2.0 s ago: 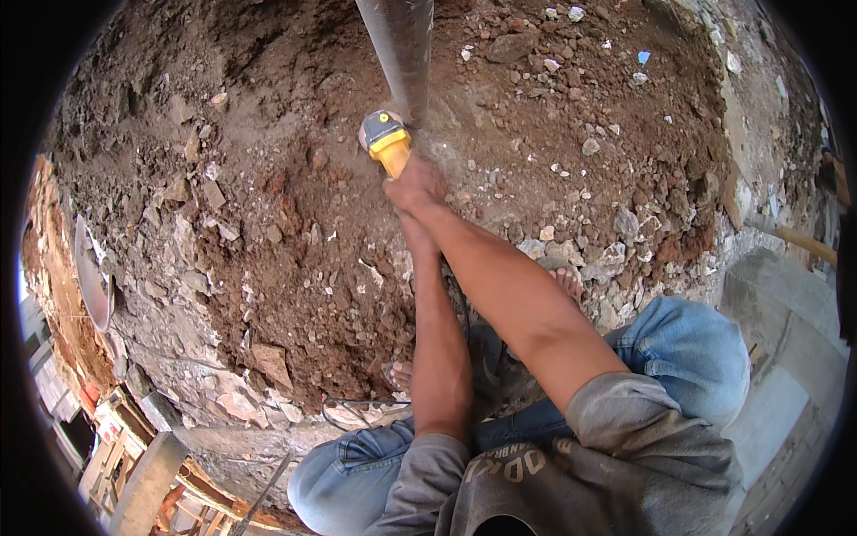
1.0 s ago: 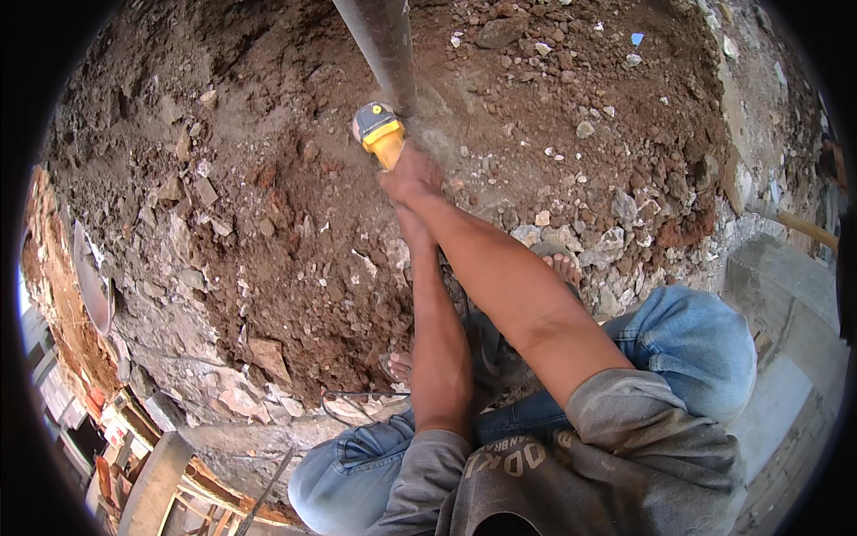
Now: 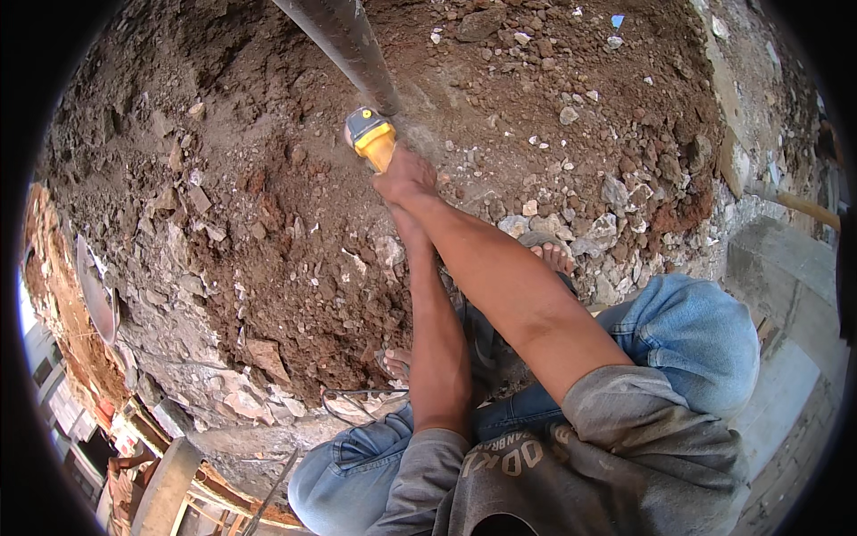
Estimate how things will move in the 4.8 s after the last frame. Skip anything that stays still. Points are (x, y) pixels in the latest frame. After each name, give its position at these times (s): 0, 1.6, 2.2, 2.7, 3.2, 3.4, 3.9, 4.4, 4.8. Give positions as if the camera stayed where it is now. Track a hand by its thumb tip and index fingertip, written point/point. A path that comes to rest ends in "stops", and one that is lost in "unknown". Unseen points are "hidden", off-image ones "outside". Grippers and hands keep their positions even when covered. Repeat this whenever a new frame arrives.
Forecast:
yellow and grey angle grinder: (375, 143) (468, 142) (449, 135) (430, 131) stops
left hand: (407, 187)/(403, 181) (584, 158)/(549, 166) (522, 107)/(501, 129) (497, 97)/(481, 116) (495, 110)/(478, 123) (491, 109)/(474, 123) (485, 111)/(468, 122) (482, 115)/(467, 121) (483, 107)/(467, 122)
right hand: (380, 180)/(402, 147) (492, 189)/(485, 137) (480, 151)/(462, 123) (467, 143)/(450, 114) (463, 152)/(450, 121) stops

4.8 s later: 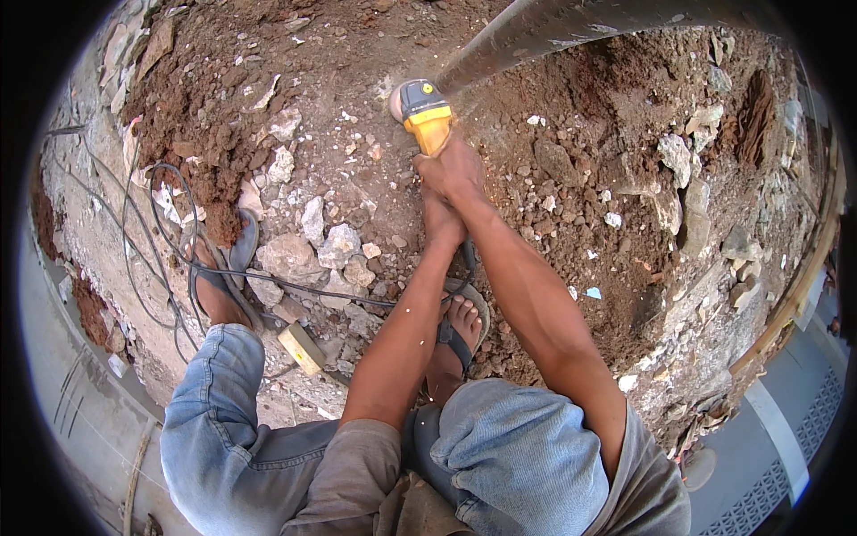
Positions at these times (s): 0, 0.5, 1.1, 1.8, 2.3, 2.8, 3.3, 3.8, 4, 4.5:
yellow and grey angle grinder: (428, 125) (427, 124) (430, 126) (432, 126) (433, 125) (435, 126) (437, 127) (441, 128) stops
left hand: (468, 178)/(448, 164) (464, 175)/(447, 167) (472, 178)/(457, 166) (463, 177)/(458, 166) (460, 179)/(456, 170) (471, 182)/(461, 171) (474, 183)/(461, 172) (475, 179)/(467, 171) (483, 181)/(470, 172) (485, 179)/(475, 171)

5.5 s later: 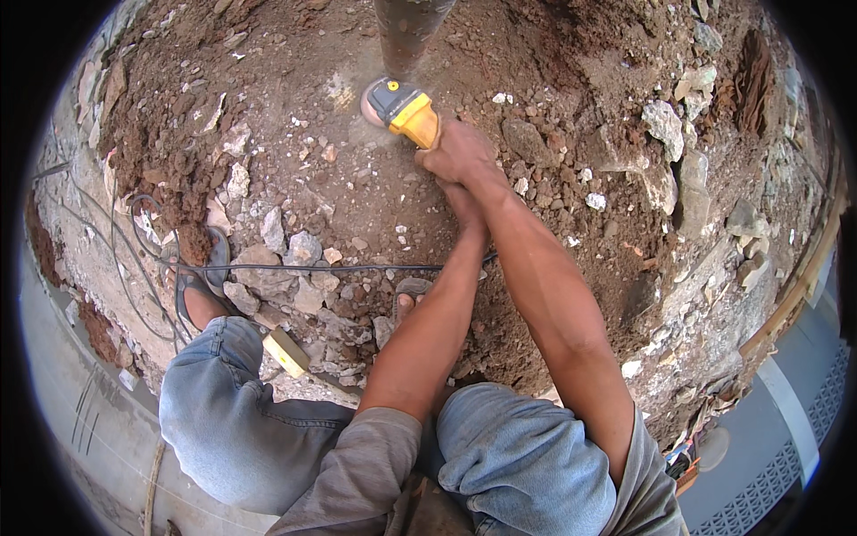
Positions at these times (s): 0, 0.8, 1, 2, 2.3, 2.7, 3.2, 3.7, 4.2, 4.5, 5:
yellow and grey angle grinder: (412, 117) (421, 117) (417, 119) (444, 147) (509, 148) (495, 153) (473, 173) (242, 277) (208, 368) (288, 481) outside
black power cord: (362, 267) (362, 267) (362, 267) (362, 267) (362, 267) (362, 267) (362, 267) (362, 267) (362, 267) (362, 267) (502, 388)
left hand: (456, 161)/(456, 154) (458, 160)/(462, 152) (467, 165)/(460, 157) (501, 225)/(474, 212) (522, 246)/(489, 218) (511, 249)/(472, 225) (525, 259)/(489, 236) (399, 357)/(358, 328) (568, 456)/(451, 419) (717, 403)/(589, 429) unknown
right hand: (422, 157)/(441, 128) (430, 157)/(447, 128) (426, 160)/(446, 132) (440, 200)/(463, 167) (478, 185)/(500, 172) (465, 189)/(485, 175) (460, 216)/(478, 181) (225, 368)/(248, 268) outside/(181, 381) outside/(271, 530) outside

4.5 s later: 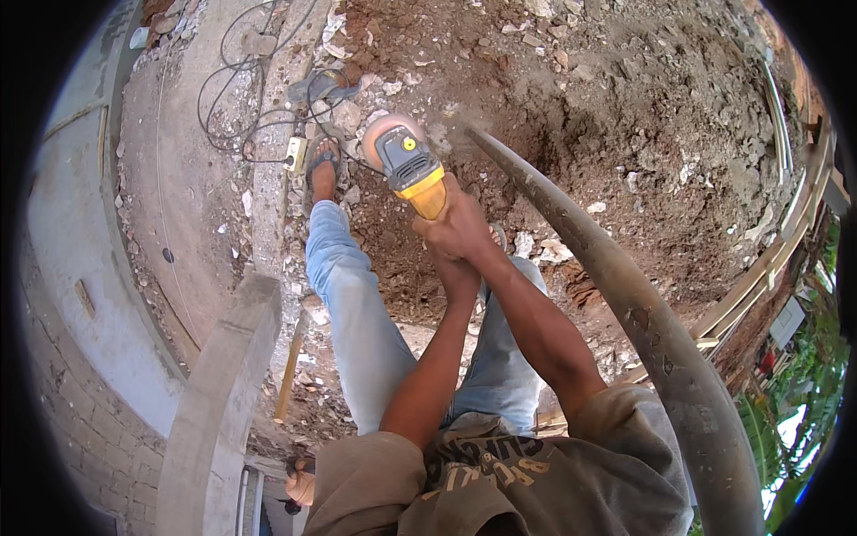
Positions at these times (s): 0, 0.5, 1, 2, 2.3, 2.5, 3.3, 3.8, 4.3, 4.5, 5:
yellow and grey angle grinder: (423, 186) (444, 218) (441, 133) (447, 244) (477, 202) (473, 182) (460, 156) (460, 165) (470, 169) (459, 178) (455, 161)
black power cord: (341, 150) (379, 242) (333, 336) (460, 354) (444, 321) (444, 299) stops
left hand: (477, 238)/(455, 225) (493, 317)/(468, 275) (325, 333)/(320, 343) (443, 345)/(431, 335) (476, 256)/(469, 254) (476, 193)/(483, 205) (467, 163)/(467, 166) (491, 201)/(476, 184) (469, 228)/(469, 214) (392, 254)/(380, 241) (490, 202)/(474, 190)
right hand: (418, 222)/(438, 187) (428, 244)/(445, 212) (416, 182)/(434, 153) (458, 273)/(455, 237) (477, 222)/(482, 203) (471, 200)/(482, 182) (459, 174)/(470, 158) (464, 185)/(466, 169) (470, 189)/(471, 168) (463, 197)/(465, 175) (453, 178)/(464, 160)

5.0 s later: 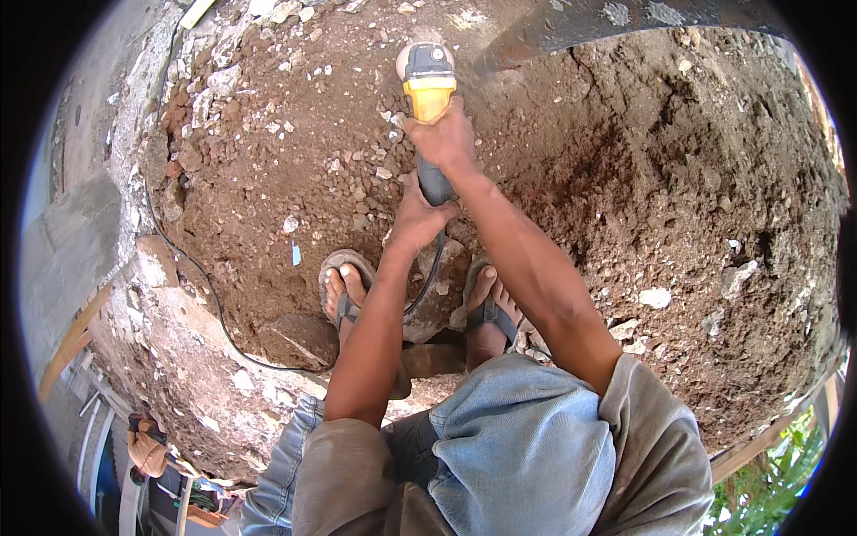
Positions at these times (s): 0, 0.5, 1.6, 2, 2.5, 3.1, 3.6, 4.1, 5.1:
yellow and grey angle grinder: (430, 95) (422, 85) (420, 127) (421, 117) (357, 85) (402, 134) (358, 155) (415, 82) (358, 121)
three-lobed concrete paving block: (437, 279) (425, 298) (430, 311) (440, 302) (448, 297) (431, 308) (415, 306) (417, 285) (203, 92)
left hand: (454, 200)/(435, 167) (458, 243)/(447, 230) (457, 245)/(449, 231) (458, 234)/(447, 223) (478, 237)/(461, 208) (475, 265)/(460, 241) (450, 262)/(442, 235) (420, 290)/(395, 248) (365, 267)/(362, 268)
right hand: (409, 121)/(445, 106) (400, 129)/(424, 107) (406, 159)/(411, 122) (414, 163)/(416, 116) (391, 187)/(411, 113) (421, 203)/(439, 124) (399, 240)/(417, 147) (432, 196)/(448, 99) (363, 182)/(391, 128)

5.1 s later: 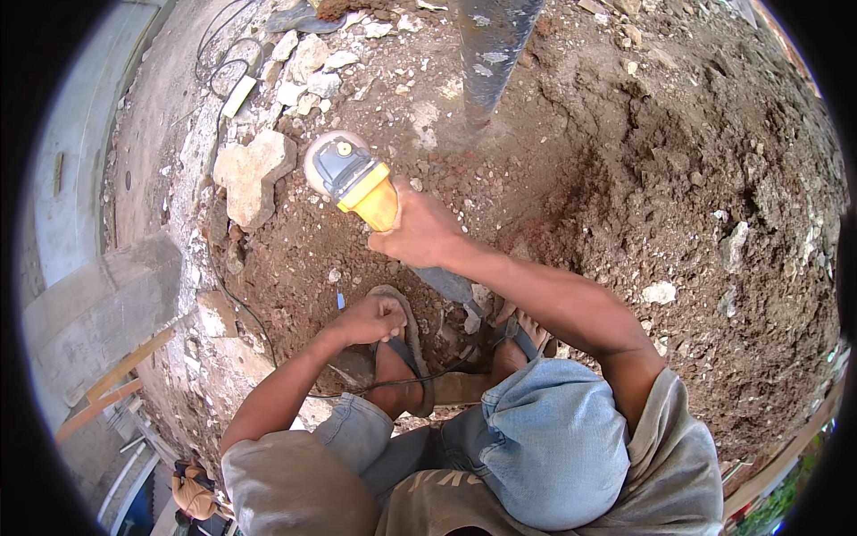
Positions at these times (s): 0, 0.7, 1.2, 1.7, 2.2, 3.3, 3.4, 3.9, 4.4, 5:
yellow and grey angle grinder: (368, 194) (440, 167) (451, 162) stops
left hand: (396, 312)/(395, 314) (485, 225)/(451, 217) (485, 220)/(457, 216) (488, 222)/(452, 215) (491, 220)/(457, 214) (493, 219)/(458, 210) (494, 219)/(459, 210) (494, 221)/(469, 212) (491, 218)/(460, 206) (490, 216)/(462, 204)
right hand: (377, 238)/(395, 196) (433, 195)/(459, 181) (437, 188)/(464, 175) (437, 189)/(466, 177) (437, 187)/(465, 175) stops

